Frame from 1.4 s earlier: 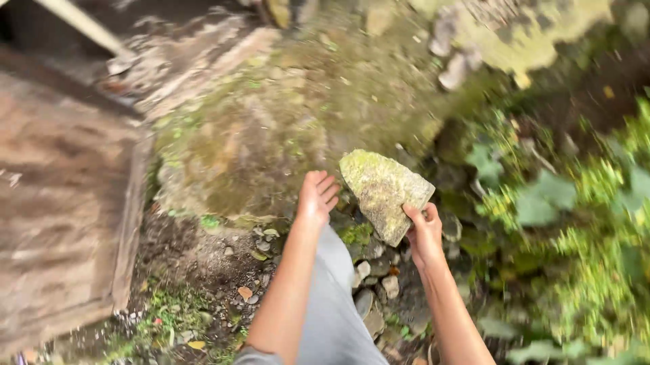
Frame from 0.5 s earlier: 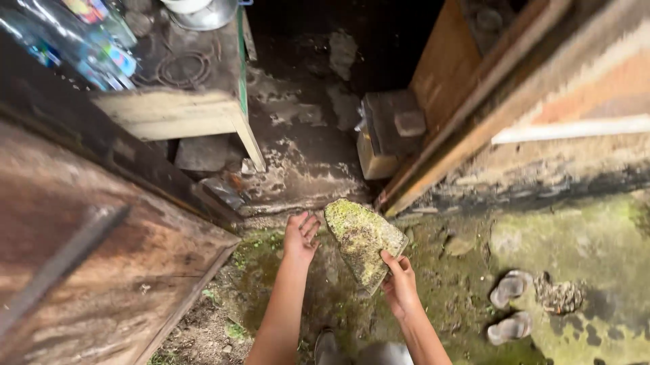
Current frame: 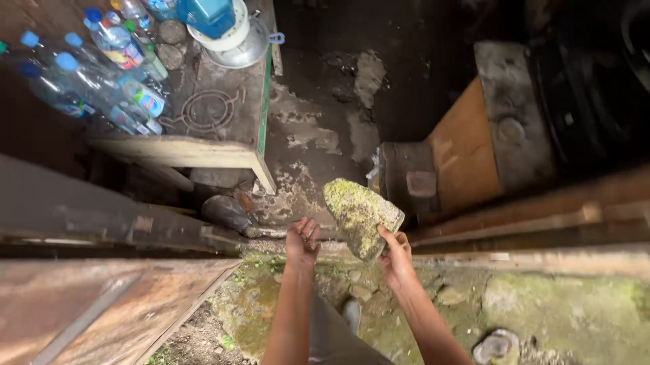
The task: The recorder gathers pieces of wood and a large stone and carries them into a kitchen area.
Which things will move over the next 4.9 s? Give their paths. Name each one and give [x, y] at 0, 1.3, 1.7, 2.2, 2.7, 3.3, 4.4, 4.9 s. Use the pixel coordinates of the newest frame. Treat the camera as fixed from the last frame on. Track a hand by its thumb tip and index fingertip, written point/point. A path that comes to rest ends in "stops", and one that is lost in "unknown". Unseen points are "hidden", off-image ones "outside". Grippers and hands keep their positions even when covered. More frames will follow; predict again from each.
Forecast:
large flat mossy stone: [362, 216] outside outside outside outside outside [343, 52] [341, 53]
left hand: [295, 222]/[307, 216] outside/[357, 2] outside outside outside outside [350, 64]/[350, 66] [350, 58]/[348, 65]
right hand: [382, 228]/[394, 240] outside outside outside outside outside [340, 46]/[334, 52] [342, 45]/[330, 53]

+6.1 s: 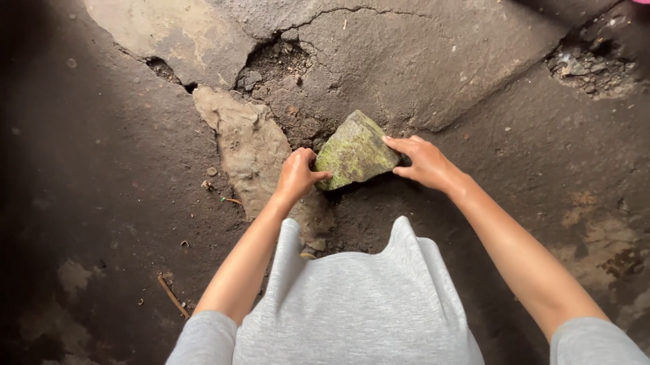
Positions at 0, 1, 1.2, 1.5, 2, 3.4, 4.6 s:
left hand: [330, 175]/[308, 164] [329, 168]/[317, 154] [329, 168]/[317, 154] [322, 166]/[312, 154] [322, 171]/[312, 157] [292, 152]/[293, 148] [315, 158]/[307, 155]
right hand: [396, 172]/[384, 136] [381, 167]/[390, 149] [382, 175]/[392, 147] [379, 157]/[394, 137] [365, 158]/[392, 136] [369, 153]/[385, 135] [364, 146]/[375, 126]

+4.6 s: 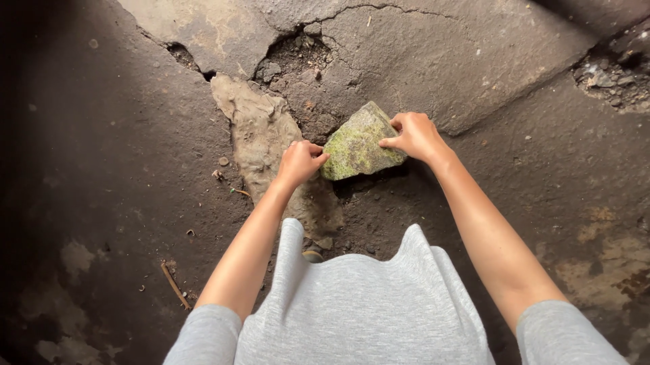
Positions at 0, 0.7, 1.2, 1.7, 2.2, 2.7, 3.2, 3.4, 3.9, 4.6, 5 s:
large flat mossy stone: [363, 145] [361, 146] [357, 145] [367, 152] [354, 143] [355, 149] [364, 148] [362, 162] [363, 158] [368, 157] [369, 156]
left hand: [329, 155]/[321, 152] [323, 158]/[315, 147] [324, 146]/[313, 134] [354, 170]/[351, 120] [326, 146]/[327, 158] [335, 167]/[336, 175] [328, 136]/[318, 120] [330, 150]/[323, 144] [347, 177]/[321, 136] [358, 200]/[341, 137] [359, 202]/[343, 136]
right hand: [380, 146]/[392, 127] [384, 133]/[400, 122] [366, 155]/[396, 133] [374, 156]/[373, 115] [393, 149]/[404, 131] [396, 146]/[397, 139] [405, 144]/[412, 126] [403, 154]/[406, 141] [401, 153]/[407, 138] [405, 148]/[408, 134] [405, 148]/[408, 135]

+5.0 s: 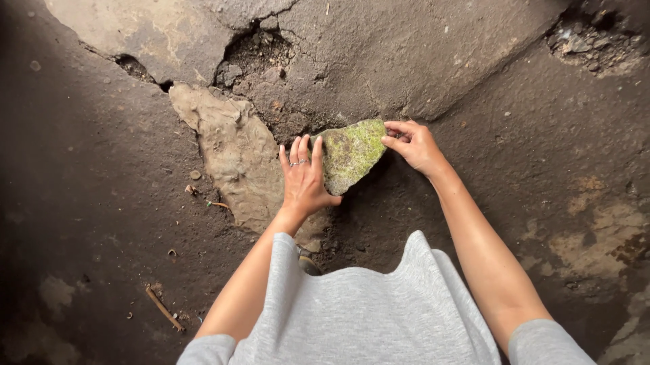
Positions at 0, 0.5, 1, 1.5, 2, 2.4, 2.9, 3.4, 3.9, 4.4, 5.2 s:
large flat mossy stone: [346, 153] [342, 155] [329, 162] [347, 182] hidden hidden hidden hidden hidden hidden hidden
left hand: [342, 202]/[316, 136] [326, 167]/[289, 134] [298, 152]/[302, 163] [273, 165]/[264, 157] unknown
right hand: [383, 141]/[385, 126] [384, 130]/[384, 124] [349, 152]/[377, 130] [423, 176]/[413, 155] unknown

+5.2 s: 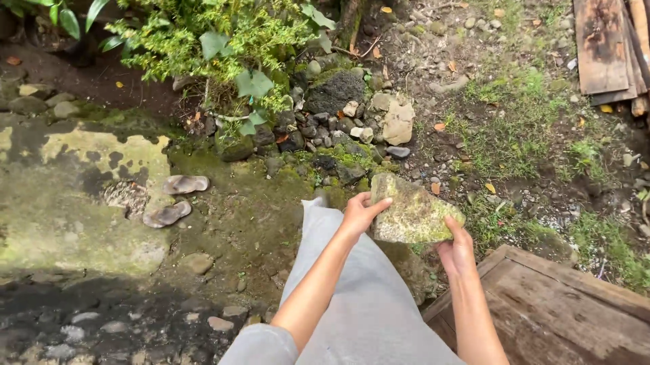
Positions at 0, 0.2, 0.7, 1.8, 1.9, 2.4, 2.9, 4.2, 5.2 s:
large flat mossy stone: [411, 210] [418, 186] [428, 138] [436, 48] [426, 31] outside [466, 32] [475, 156] [463, 158]
left hand: [390, 201]/[382, 196] [397, 172]/[392, 170] [412, 110]/[405, 112] [428, 19]/[421, 25] [418, 3]/[413, 10] outside [476, 7]/[467, 10] [497, 155]/[492, 155] [476, 169]/[470, 169]
right hand: [449, 218]/[443, 215] [452, 197]/[447, 194] [457, 145]/[459, 161] [465, 52]/[459, 57] [450, 37]/[447, 40] outside/[431, 9] [476, 53]/[464, 75] [462, 164]/[447, 167] [455, 151]/[452, 152]

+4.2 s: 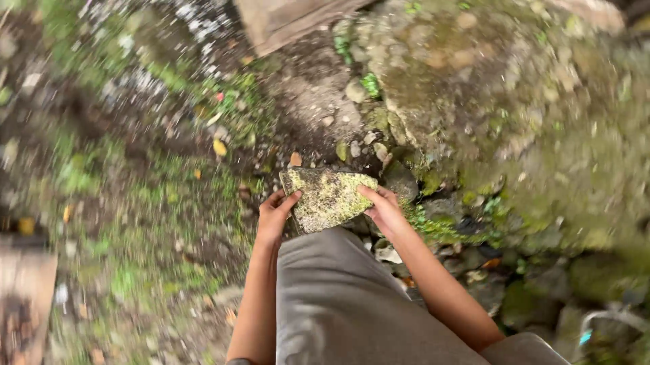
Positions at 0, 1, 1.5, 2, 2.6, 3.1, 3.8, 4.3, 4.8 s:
large flat mossy stone: [325, 198] [311, 195] [358, 181] [369, 172] stops
left hand: [298, 193]/[295, 194] [294, 175]/[293, 176] [319, 179]/[320, 186] [322, 183]/[321, 187] [319, 188]/[320, 193] [303, 188]/[303, 192] [279, 168]/[299, 177] [260, 178]/[260, 184] [266, 176]/[269, 183]
right hand: [363, 188]/[370, 187] [332, 210]/[330, 210] [365, 194]/[362, 199] [377, 186]/[377, 187] [365, 205]/[363, 205] [335, 210]/[331, 210] [304, 177]/[290, 181] [309, 202]/[307, 198] [312, 199]/[310, 200]

